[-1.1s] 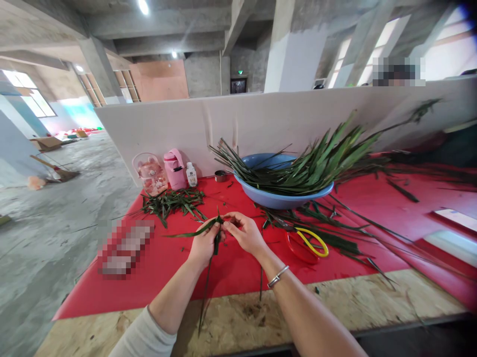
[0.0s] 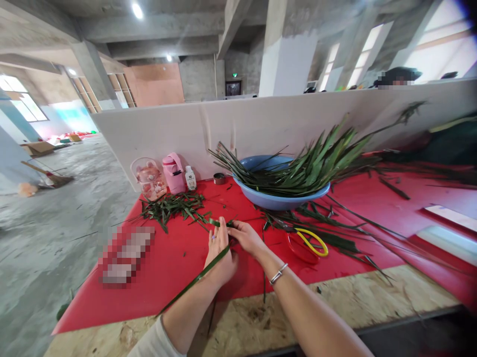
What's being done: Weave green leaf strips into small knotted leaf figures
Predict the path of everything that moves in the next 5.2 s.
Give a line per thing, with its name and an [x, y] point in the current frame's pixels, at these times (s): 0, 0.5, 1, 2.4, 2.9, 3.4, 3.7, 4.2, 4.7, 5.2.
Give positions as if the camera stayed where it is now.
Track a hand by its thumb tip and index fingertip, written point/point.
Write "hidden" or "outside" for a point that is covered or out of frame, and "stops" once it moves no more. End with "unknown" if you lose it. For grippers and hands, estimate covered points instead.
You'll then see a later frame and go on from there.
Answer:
partly woven green leaf figure: [226, 228] [233, 229] [222, 234] [219, 239] [222, 239] [224, 239] [224, 242] [223, 246] [218, 238] [220, 239]
left hand: [231, 252]/[222, 219] [215, 238]/[218, 232] [223, 227]/[223, 232] [220, 231]/[221, 231] [224, 230]/[222, 224] [227, 236]/[228, 227] unknown
right hand: [225, 227]/[226, 231] [234, 224]/[235, 225] [228, 233]/[224, 226] [225, 231]/[220, 228] [230, 229]/[226, 217] [238, 216]/[237, 211] [194, 233]/[194, 238] [238, 210]/[231, 222] [222, 232]/[219, 228] [225, 233]/[219, 230]

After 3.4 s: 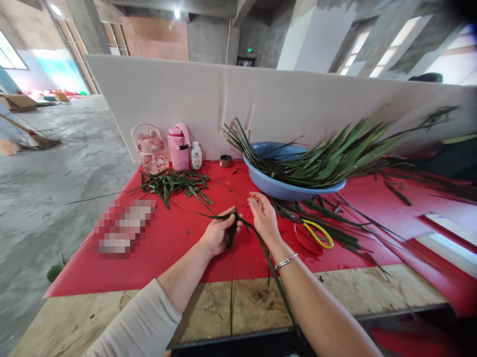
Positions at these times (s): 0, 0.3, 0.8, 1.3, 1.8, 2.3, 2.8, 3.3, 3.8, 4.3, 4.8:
right hand: [251, 200]/[249, 196] [204, 213]/[202, 218] [253, 194]/[243, 206] [232, 215]/[229, 211] [236, 216]/[229, 213] [236, 217]/[232, 214] [242, 215]/[237, 215] [243, 212]/[238, 211] [249, 208]/[245, 209] [243, 208]/[245, 206] [238, 211]/[235, 204]

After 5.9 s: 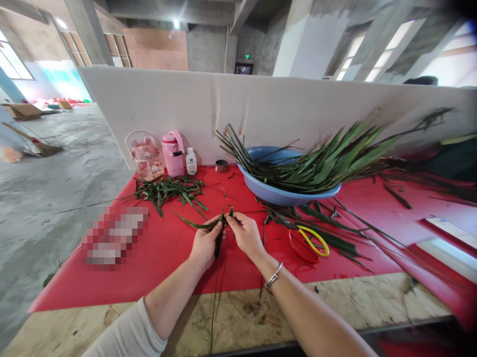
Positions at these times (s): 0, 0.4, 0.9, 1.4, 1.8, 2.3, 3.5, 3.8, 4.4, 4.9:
left hand: [226, 223]/[223, 216] [226, 224]/[223, 217] [230, 227]/[228, 222] [223, 221]/[221, 211] [217, 217]/[214, 208] [219, 219]/[217, 214] [219, 217]/[219, 215] [222, 218]/[224, 227] [218, 215]/[222, 217] [219, 217]/[222, 217]
right hand: [227, 217]/[223, 219] [232, 215]/[234, 204] [234, 215]/[228, 205] [229, 215]/[222, 216] [219, 231]/[219, 238] [223, 226]/[218, 221] [223, 226]/[215, 223] [226, 222]/[221, 219] [224, 225]/[220, 226] [223, 219]/[223, 224]

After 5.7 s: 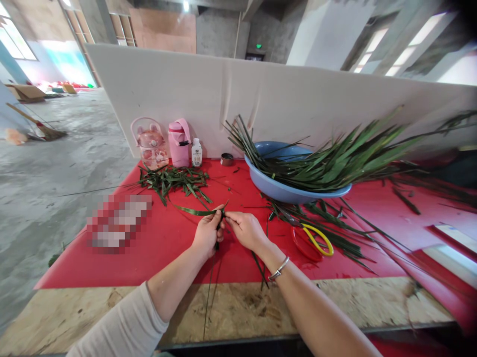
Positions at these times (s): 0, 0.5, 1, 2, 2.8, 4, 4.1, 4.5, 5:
partly woven green leaf figure: [221, 218] [226, 217] [225, 219] [225, 218] [225, 218] [226, 219] [225, 219] [225, 218] [231, 217]
left hand: [224, 209]/[225, 207] [230, 214]/[230, 216] [230, 215]/[231, 213] [228, 214]/[227, 213] [229, 214]/[229, 213] [232, 216]/[230, 212] [231, 215]/[229, 212] [230, 213]/[228, 208] [234, 227]/[242, 210]
right hand: [228, 218]/[224, 224] [229, 214]/[225, 214] [232, 215]/[227, 217] [230, 215]/[224, 216] [229, 214]/[232, 218] [230, 211]/[231, 219] [228, 212]/[232, 220] [228, 213]/[230, 216] [239, 207]/[236, 211]

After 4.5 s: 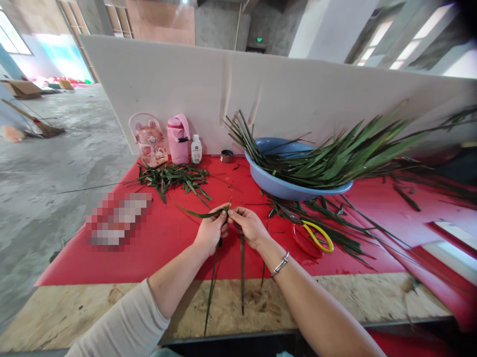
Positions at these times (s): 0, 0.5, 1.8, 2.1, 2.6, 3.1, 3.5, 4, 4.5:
left hand: [230, 211]/[229, 206] [234, 225]/[242, 208] [226, 208]/[226, 202] [230, 211]/[230, 206] [232, 213]/[236, 211] [228, 211]/[229, 208] [230, 213]/[227, 203] stops
right hand: [228, 210]/[230, 213] [239, 205]/[236, 208] [237, 217]/[237, 205] [234, 214]/[232, 214] [234, 211]/[237, 208] [233, 214]/[235, 209] [232, 216]/[228, 212] [231, 213]/[231, 212] [233, 211]/[234, 212]

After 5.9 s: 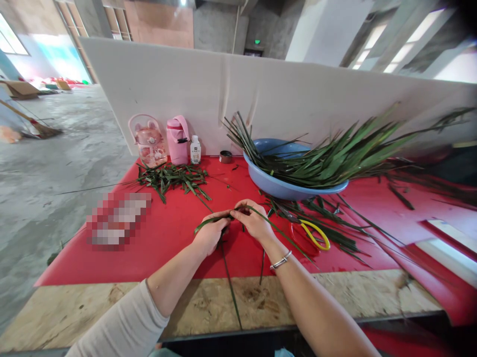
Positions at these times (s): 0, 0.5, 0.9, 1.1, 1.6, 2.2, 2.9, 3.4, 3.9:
partly woven green leaf figure: [227, 220] [229, 221] [231, 221] [231, 221] [232, 222] [229, 218] [229, 213] [229, 211] [220, 214]
left hand: [232, 219]/[234, 212] [233, 219]/[234, 216] [237, 220]/[236, 219] [236, 218]/[235, 219] [237, 224]/[233, 218] [234, 216]/[225, 216] [232, 214]/[229, 209] [231, 213]/[229, 209] [224, 208]/[219, 201]
right hand: [231, 211]/[235, 210] [235, 204]/[240, 214] [234, 207]/[239, 216] [242, 202]/[242, 207] [251, 200]/[245, 194] [241, 205]/[236, 203] [233, 208]/[232, 210] [233, 206]/[234, 214] [224, 213]/[227, 221]

